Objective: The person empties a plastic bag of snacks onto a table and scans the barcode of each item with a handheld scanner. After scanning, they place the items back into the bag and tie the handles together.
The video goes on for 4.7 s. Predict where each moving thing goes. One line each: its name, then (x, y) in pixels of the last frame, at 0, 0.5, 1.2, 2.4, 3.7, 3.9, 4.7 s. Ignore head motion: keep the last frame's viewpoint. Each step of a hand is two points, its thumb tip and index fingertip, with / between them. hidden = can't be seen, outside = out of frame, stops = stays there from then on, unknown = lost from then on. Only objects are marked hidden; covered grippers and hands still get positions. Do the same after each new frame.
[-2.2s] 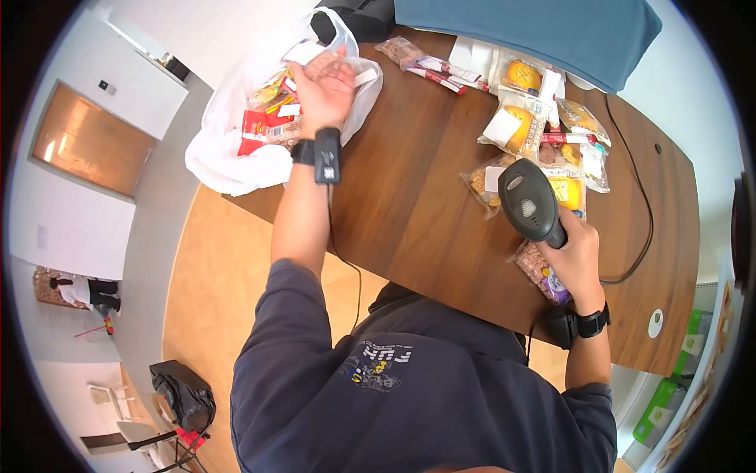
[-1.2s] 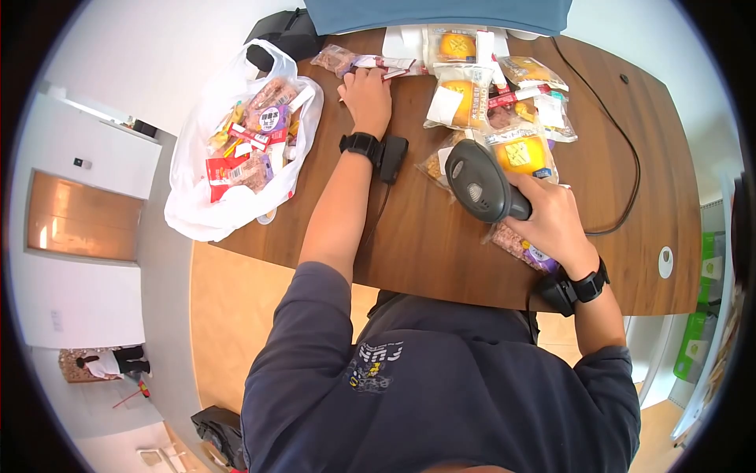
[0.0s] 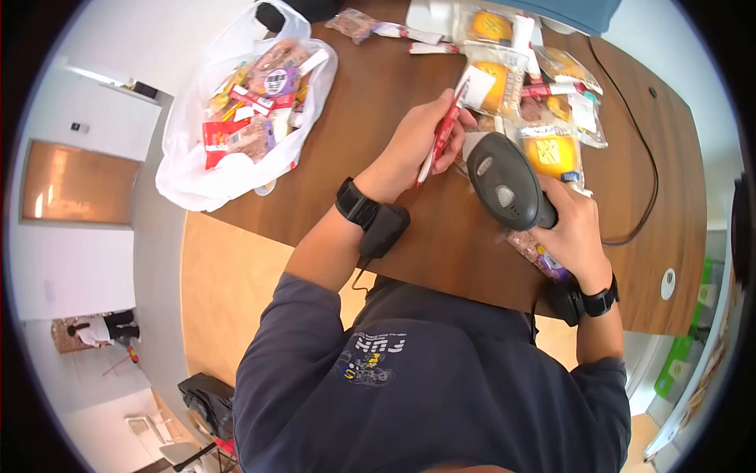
red and white stick sachet: (444, 128) (244, 66) (256, 102) stops
purple-label rice crisp packet: (352, 25) (352, 25) (352, 22) (364, 79) (329, 35) (259, 60) (280, 39)
red and white stick sachet: (406, 33) (406, 33) (406, 33) (406, 33) (406, 33) (406, 33) (428, 73)
left hand: (449, 92)/(471, 124) (214, 63)/(241, 41) (382, 26)/(360, 16) (369, 105)/(378, 92) (302, 71)/(305, 55) (245, 77)/(254, 62) (428, 96)/(418, 67)

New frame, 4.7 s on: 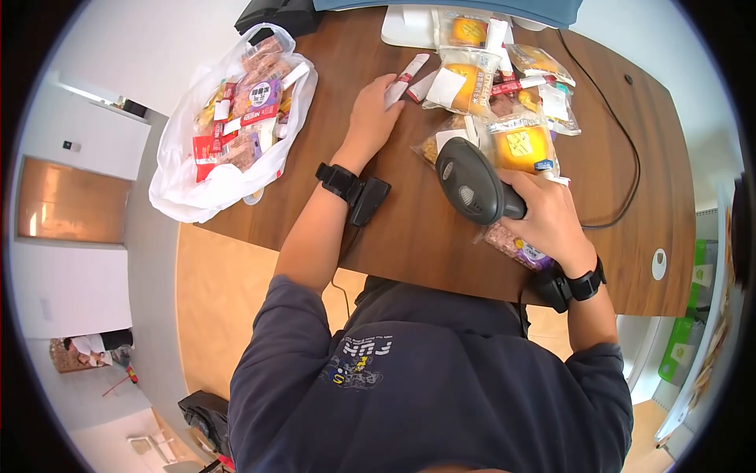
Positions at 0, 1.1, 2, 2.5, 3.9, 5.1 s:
dark gray handheld barcode scanner: (475, 182) (488, 171) (480, 176) (479, 177) hidden (526, 139)
red and white stick sachet: (404, 79) (305, 34) hidden hidden hidden hidden
wrapped yellow cake with white label: (462, 84) (462, 84) (462, 84) (463, 82) (223, 54) (216, 111)
wrapped yellow cake with blue logo: (522, 148) (522, 148) (522, 148) (522, 148) (522, 148) (489, 160)
left hand: (404, 101)/(393, 74) (296, 61)/(312, 40) (445, 113)/(428, 79) (437, 83)/(443, 81) (242, 75)/(243, 68) (496, 181)/(493, 119)
right hand: (500, 213)/(498, 178) (510, 206)/(509, 166) (506, 207)/(506, 171) (502, 206)/(502, 172) unknown

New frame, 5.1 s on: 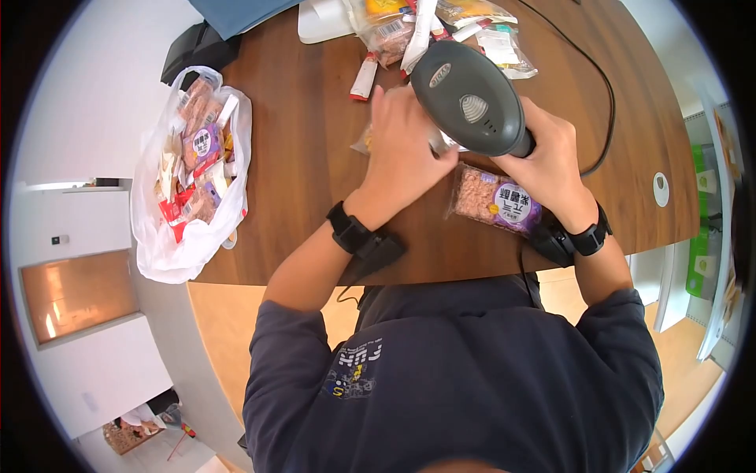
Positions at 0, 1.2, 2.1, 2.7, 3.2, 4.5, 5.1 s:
dark gray handheld barcode scanner: (471, 101) (449, 137) (437, 156) (480, 87) (521, 65) (450, 132) (447, 135)
wrapped yellow cake with blue logo: (442, 132) (228, 66) (174, 130) stops
purple-label rice crisp packet: (495, 200) (495, 200) (495, 200) (502, 206) (381, 65) (168, 144) (183, 200)
left hand: (456, 152)/(432, 88) (201, 99)/(234, 51) (164, 141)/(190, 103) (489, 236)/(515, 188) (395, 102)/(375, 63) (161, 143)/(172, 108) (174, 137)/(206, 120)
right hand: (488, 142)/(494, 104) (483, 168)/(469, 126) (480, 179)/(455, 140) (491, 131)/(500, 93) (512, 108)/(530, 79) (476, 163)/(468, 124) (478, 164)/(466, 126)

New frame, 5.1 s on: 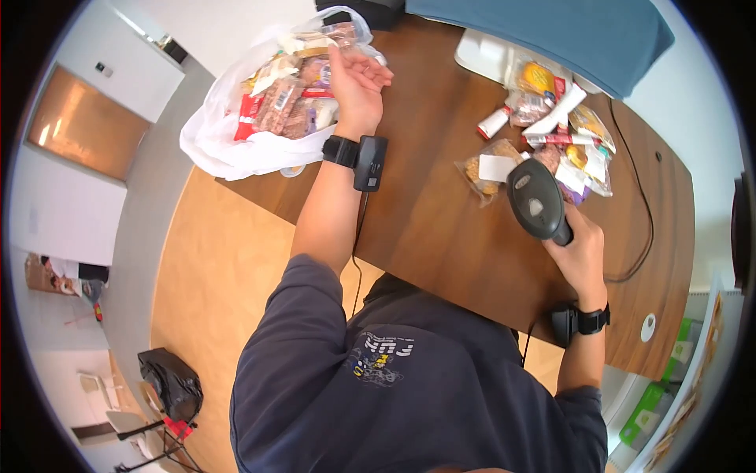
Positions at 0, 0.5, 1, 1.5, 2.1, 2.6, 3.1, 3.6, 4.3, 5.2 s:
dark gray handheld barcode scanner: (537, 201) (556, 187) (535, 205) (540, 203) (532, 204) (527, 206) (542, 196) (540, 203) (533, 198) (547, 189)
clear packet of golden crisp snack: (490, 169) (499, 169) (502, 139) (501, 142) (305, 36) (251, 80) stops
red and white stick sachet: (495, 121) (495, 121) (495, 121) (495, 121) (495, 121) (495, 121) (495, 121) (497, 109) (495, 92) (523, 128)
left hand: (327, 48)/(363, 59) (501, 188)/(511, 137) (499, 119)/(519, 127) (495, 114)/(523, 128) (260, 47)/(304, 15) (220, 79)/(265, 53) (459, 78)/(463, 85) (490, 116)/(489, 101) (482, 112)/(485, 128) (496, 127)/(481, 156)
right hand: (546, 233)/(555, 202) (556, 220)/(569, 194) (547, 237)/(557, 204) (547, 239)/(556, 208) (542, 237)/(550, 207) (539, 240)/(547, 207) (547, 230)/(558, 203) (550, 235)/(560, 205) (544, 230)/(553, 201) (551, 223)/(563, 198)

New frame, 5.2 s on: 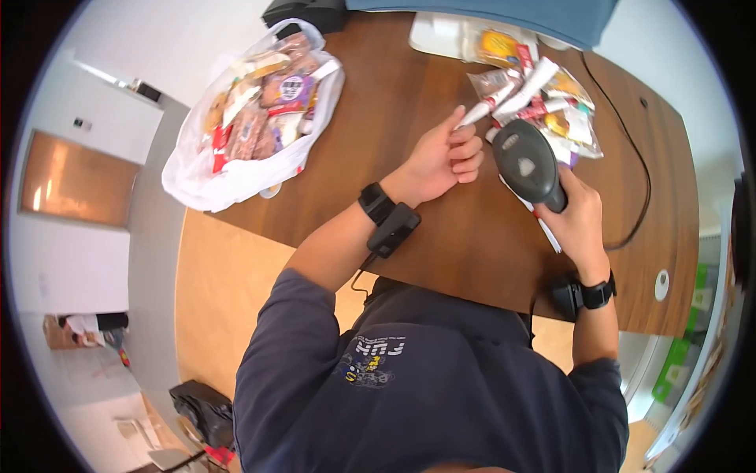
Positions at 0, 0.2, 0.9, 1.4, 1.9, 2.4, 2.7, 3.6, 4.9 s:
dark gray handheld barcode scanner: (527, 163) (527, 164) (520, 166) (515, 172) (510, 175) (550, 147) (562, 141) (532, 162) (523, 169)
red and white stick sachet: (488, 104) (481, 119) (470, 108) (247, 76) hidden hidden hidden hidden hidden
red and white stick sachet: (539, 219) (539, 219) (539, 219) (539, 219) (539, 219) (539, 219) (544, 209) (502, 126) (231, 83)
left hand: (460, 108)/(449, 142) (443, 94)/(432, 129) (458, 134)/(449, 120) (225, 64)/(241, 65) (317, 63)/(337, 105) (485, 135)/(479, 133) (513, 198)/(530, 175) (466, 104)/(471, 118) (254, 68)/(289, 44)
right hand: (537, 198)/(546, 169) (536, 199)/(544, 171) (530, 201)/(539, 171) (527, 206)/(535, 170) (525, 208)/(532, 175) (549, 182)/(564, 160) (557, 176)/(572, 160) (539, 195)/(550, 170) (533, 205)/(540, 175)

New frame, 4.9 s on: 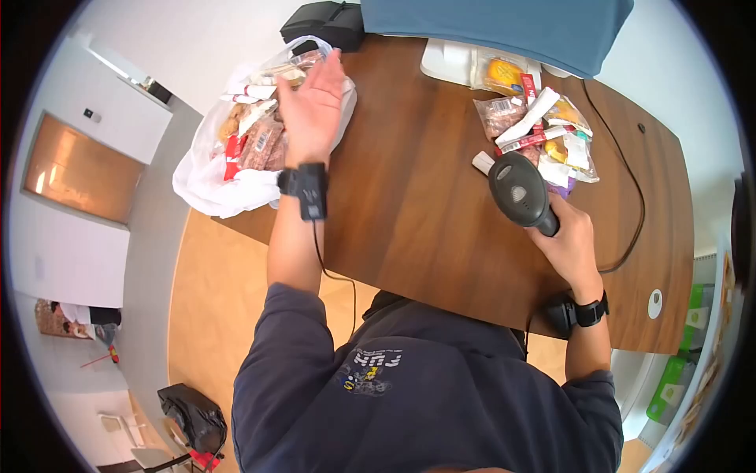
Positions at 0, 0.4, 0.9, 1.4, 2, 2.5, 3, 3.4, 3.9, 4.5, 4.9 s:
dark gray handheld barcode scanner: (521, 192) (517, 194) (510, 204) (508, 207) (505, 211) (506, 211) (565, 166) (543, 178) (530, 185) (516, 197) (511, 199)
red and white stick sachet: (487, 164) (487, 164) (487, 164) (487, 164) (487, 164) (487, 164) (517, 190) (469, 143) (481, 163) (297, 79) hidden
left hand: (274, 82)/(308, 61) (404, 472)/(440, 437) (210, 466)/outside (121, 382)/(146, 447) (125, 408)/(127, 444) (290, 401)/(364, 396) (516, 199)/(525, 189) (475, 133)/(486, 140) (487, 144)/(493, 166) (279, 72)/(305, 55) (348, 85)/(375, 83)
right hand: (530, 225)/(538, 197) (529, 224)/(538, 194) (526, 230)/(532, 202) (529, 235)/(531, 204) (524, 237)/(527, 208) (525, 237)/(529, 208) (561, 195)/(574, 180) (545, 211)/(556, 188) (537, 218)/(547, 193) (527, 229)/(534, 198) (523, 231)/(530, 200)

